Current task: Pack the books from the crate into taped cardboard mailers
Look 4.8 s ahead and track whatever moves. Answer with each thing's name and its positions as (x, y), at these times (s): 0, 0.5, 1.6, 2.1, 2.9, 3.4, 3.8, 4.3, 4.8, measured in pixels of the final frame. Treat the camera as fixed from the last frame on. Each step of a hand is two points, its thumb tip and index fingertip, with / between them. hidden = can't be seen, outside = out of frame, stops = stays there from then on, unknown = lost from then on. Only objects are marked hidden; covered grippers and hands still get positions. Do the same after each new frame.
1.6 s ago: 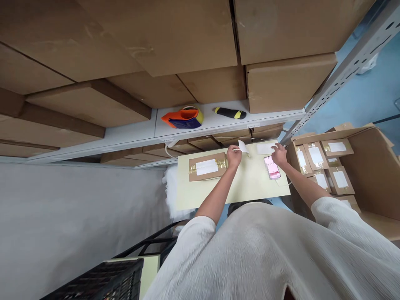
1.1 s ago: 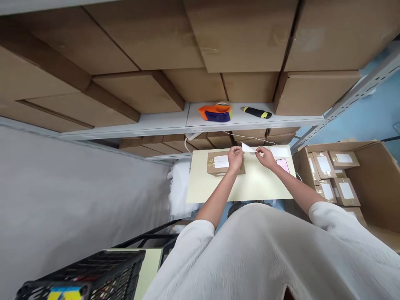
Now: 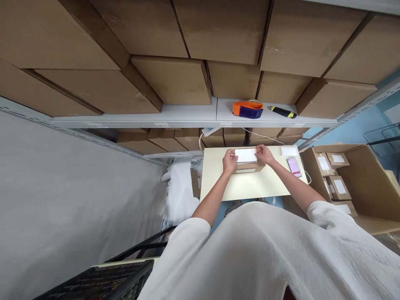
white shipping label: (246, 155) (246, 158) (245, 159) (249, 159) (259, 164) (312, 179) (364, 199) (381, 198) (342, 195)
small taped cardboard mailer: (246, 161) (246, 159) (245, 160) (246, 160) (253, 164) (305, 178) (356, 196) (375, 194) (338, 192)
left hand: (238, 157)/(235, 151) (237, 160)/(235, 154) (241, 165)/(242, 154) (246, 169)/(245, 154) (253, 177)/(258, 156) (300, 191)/(307, 168) (342, 205)/(354, 184) (355, 201)/(373, 189) (325, 195)/(340, 195)
right hand: (256, 154)/(256, 149) (257, 156)/(258, 152) (246, 165)/(248, 154) (256, 165)/(260, 156) (266, 176)/(268, 162) (314, 189)/(321, 177) (360, 209)/(373, 201) (373, 209)/(387, 206) (341, 208)/(345, 206)

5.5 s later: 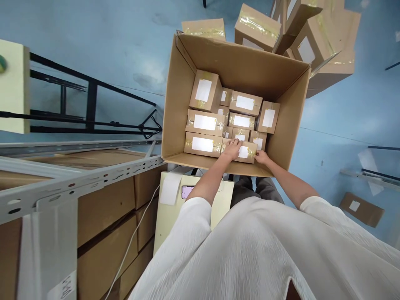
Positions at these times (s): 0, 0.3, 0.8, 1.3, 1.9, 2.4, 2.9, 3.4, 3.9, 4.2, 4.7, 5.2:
left hand: (240, 154)/(243, 141) (239, 153)/(242, 141) (241, 149)/(244, 141) (249, 162)/(250, 151) (229, 225)/(221, 216) (226, 298)/(215, 294) outside outside outside outside outside outside
right hand: (254, 157)/(252, 156) (255, 156)/(253, 156) (267, 142)/(264, 141) (261, 152)/(259, 151) (232, 203)/(227, 202) (216, 282)/(214, 280) outside outside outside outside outside outside

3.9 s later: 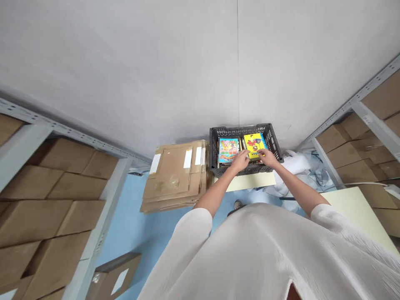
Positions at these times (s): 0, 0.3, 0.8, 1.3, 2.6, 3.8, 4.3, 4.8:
colorful turquoise children's book: (229, 150) (229, 150) (230, 151) (236, 147) (346, 230) (346, 222) (345, 218) (344, 219)
left hand: (247, 157)/(251, 152) (238, 156)/(241, 152) (233, 157)/(235, 151) (234, 154)/(236, 148) (356, 220)/(363, 221) (351, 221)/(357, 228) (344, 216)/(351, 216) (336, 215)/(341, 214)
right hand: (258, 155)/(255, 152) (248, 154)/(245, 153) (239, 155)/(237, 152) (240, 148)/(240, 146) (354, 231)/(351, 228) (341, 233)/(342, 235) (348, 232)/(348, 237) (349, 227)/(350, 229)

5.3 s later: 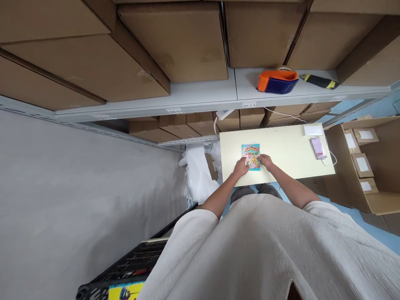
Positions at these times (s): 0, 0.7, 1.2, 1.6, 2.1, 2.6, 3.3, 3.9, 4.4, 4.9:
colorful turquoise children's book: (251, 157) (255, 153) (245, 155) (245, 155) (248, 157) (246, 152) (240, 153) (231, 144) stops
left hand: (248, 166)/(247, 158) (252, 149)/(254, 149) (238, 155)/(234, 150) (247, 164)/(242, 156) (248, 167)/(245, 158) (244, 155)/(239, 147) (237, 174)/(241, 165) (230, 166)/(232, 153) (230, 163)/(231, 153) (240, 160)/(239, 150)
right hand: (257, 157)/(258, 157) (258, 151)/(256, 153) (251, 162)/(251, 160) (252, 162)/(251, 159) (254, 161)/(255, 159) (248, 156)/(247, 156) (251, 176)/(245, 166) (243, 166)/(237, 155) (250, 161)/(246, 153) (288, 106)/(291, 86)

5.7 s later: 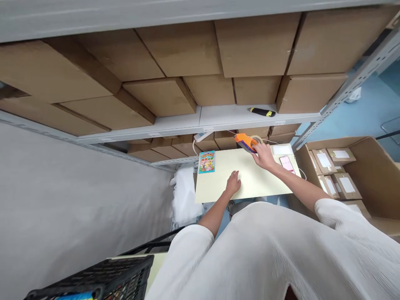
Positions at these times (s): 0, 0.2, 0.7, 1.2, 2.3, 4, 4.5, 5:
orange and blue tape dispenser: (247, 142) (263, 159) (275, 168) (274, 166) (273, 171) stops
translucent white foam sheet: hidden hidden hidden hidden (166, 205) (184, 200) (183, 202) (162, 213)
left hand: (238, 180)/(238, 171) (244, 182)/(244, 173) (247, 184)/(248, 177) (244, 184)/(246, 177) (186, 211)/(184, 203) (194, 216)/(193, 216) (192, 213)/(190, 214) unknown
right hand: (252, 153)/(251, 148) (266, 167)/(266, 163) (275, 176)/(274, 172) (270, 171)/(271, 170) (194, 192)/(195, 192) (194, 215)/(191, 209) (188, 207)/(189, 206) (164, 203)/(166, 204)

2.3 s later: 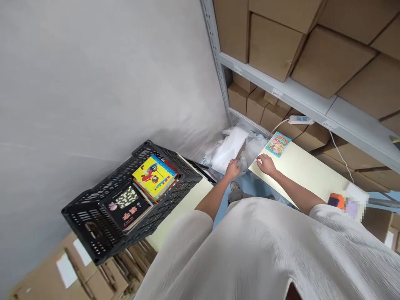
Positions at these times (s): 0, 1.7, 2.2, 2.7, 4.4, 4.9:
translucent white foam sheet: (228, 150) (225, 153) (224, 154) (218, 153) (287, 176) (291, 180)
left hand: (238, 167)/(239, 160) (222, 170)/(220, 169) (223, 166)/(221, 166) unknown
right hand: (258, 161)/(256, 160) (223, 169)/(223, 163) (225, 160)/(225, 160) (222, 146)/(222, 147) (295, 192)/(295, 192) (297, 199)/(299, 199)

